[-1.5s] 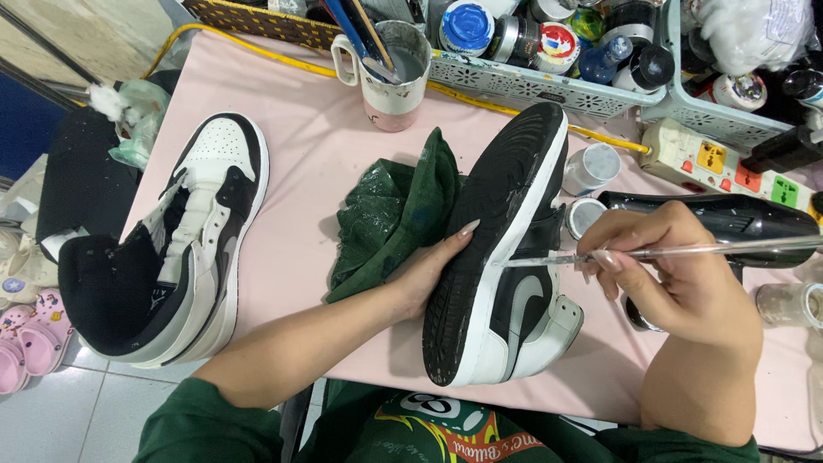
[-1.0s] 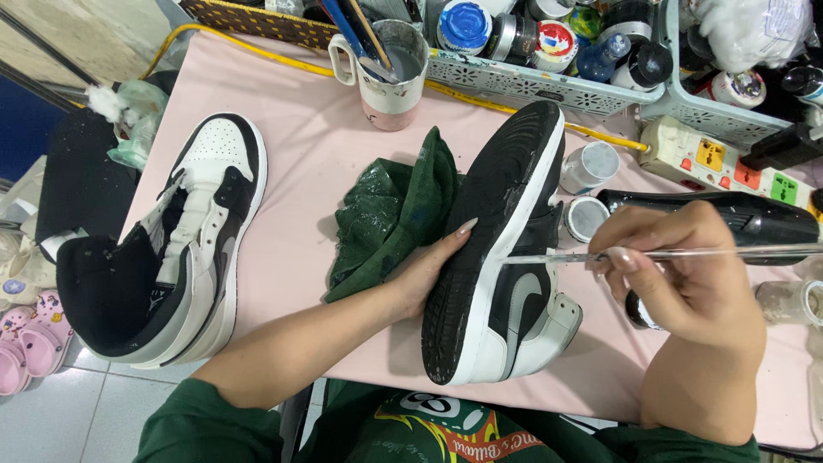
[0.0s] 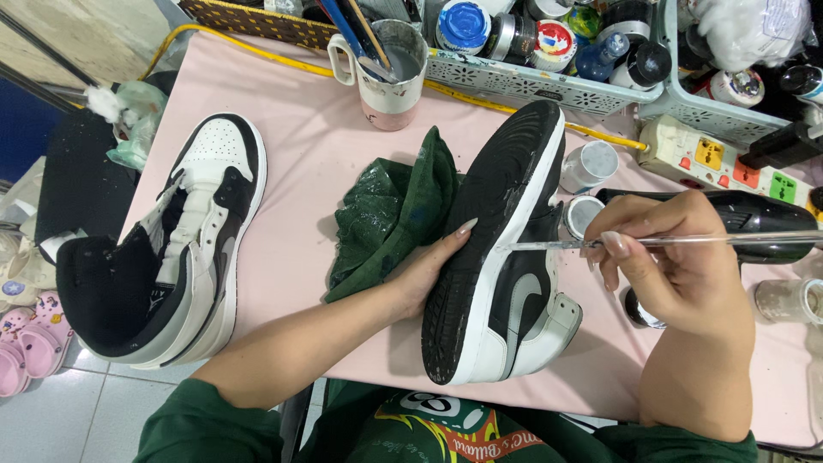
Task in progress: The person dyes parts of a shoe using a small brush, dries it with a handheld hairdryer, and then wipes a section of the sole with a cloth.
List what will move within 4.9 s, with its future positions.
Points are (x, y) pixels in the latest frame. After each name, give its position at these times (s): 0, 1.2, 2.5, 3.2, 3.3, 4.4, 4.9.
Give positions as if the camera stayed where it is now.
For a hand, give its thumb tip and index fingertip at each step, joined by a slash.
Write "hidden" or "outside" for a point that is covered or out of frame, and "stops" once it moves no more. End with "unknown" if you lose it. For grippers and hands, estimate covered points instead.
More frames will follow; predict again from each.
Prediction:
thin clear-handled paintbrush: (671, 240) (677, 237) (686, 250) outside outside (674, 337) (660, 347)
left hand: (466, 228)/(489, 238) (467, 227)/(488, 234) (467, 225)/(489, 239) (464, 224)/(488, 235) (462, 225)/(487, 233) (448, 210)/(493, 218) (462, 219)/(501, 226)
right hand: (620, 238)/(642, 221) (641, 228)/(665, 215) (628, 247)/(644, 233) outside/(810, 226) outside (655, 309)/(699, 329) (684, 360)/(720, 367)

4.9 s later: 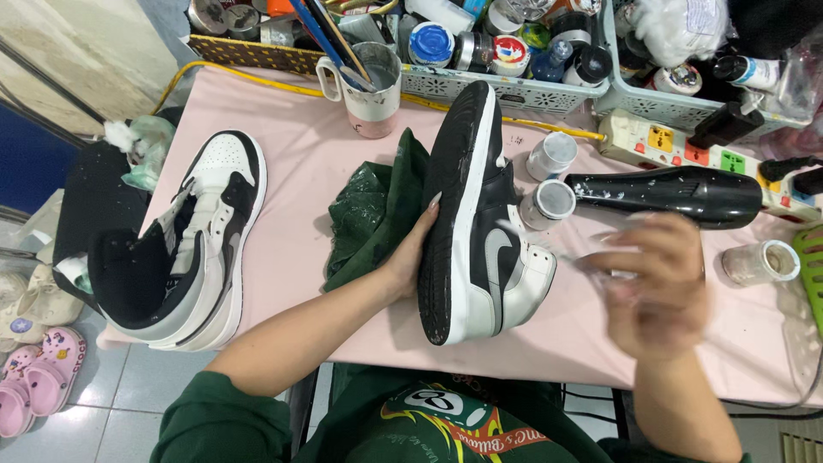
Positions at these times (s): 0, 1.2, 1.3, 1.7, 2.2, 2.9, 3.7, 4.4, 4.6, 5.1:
thin clear-handled paintbrush: (594, 268) (554, 328) (563, 355) (766, 277) (755, 269) (583, 306) stops
left hand: (437, 203)/(473, 211) (434, 204)/(464, 212) (435, 204)/(464, 210) (432, 200)/(472, 216) (431, 199)/(464, 215) (429, 199)/(466, 215) (430, 196)/(463, 207) (422, 192)/(466, 203) stops
right hand: (614, 274)/(641, 275) (513, 293)/(533, 300) (525, 317)/(545, 323) (774, 275)/(780, 284) (741, 263)/(759, 257) (664, 259)/(681, 262) unknown

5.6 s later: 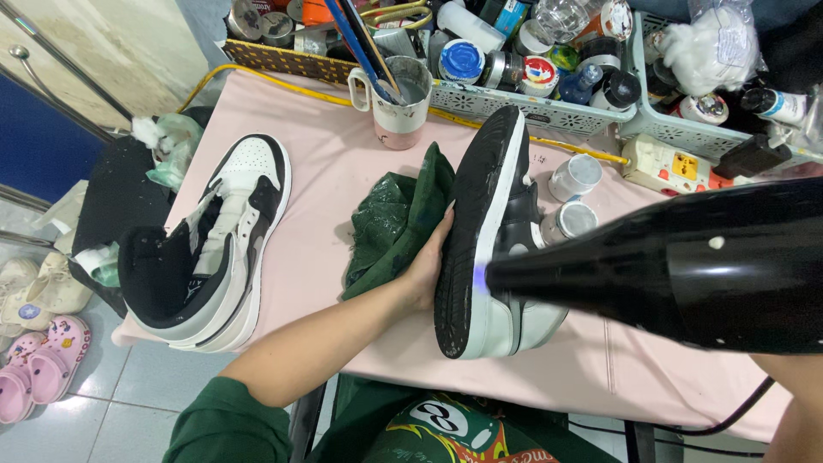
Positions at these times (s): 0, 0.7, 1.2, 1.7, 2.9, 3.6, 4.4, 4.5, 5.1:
left hand: (453, 207)/(495, 223) (450, 207)/(481, 220) (449, 207)/(478, 218) (452, 207)/(490, 222) (452, 207)/(489, 214) (453, 206)/(493, 220) stops

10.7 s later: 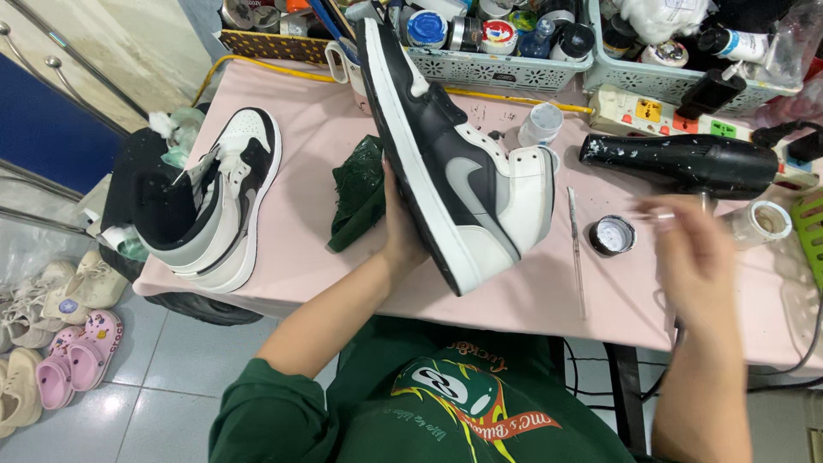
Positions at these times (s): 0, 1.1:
black, white and grey high-top sneaker: (453, 167) (432, 176)
left hand: (383, 162)/(445, 152) (346, 181)/(413, 152)
right hand: (660, 225)/(646, 211) (512, 157)/(535, 128)

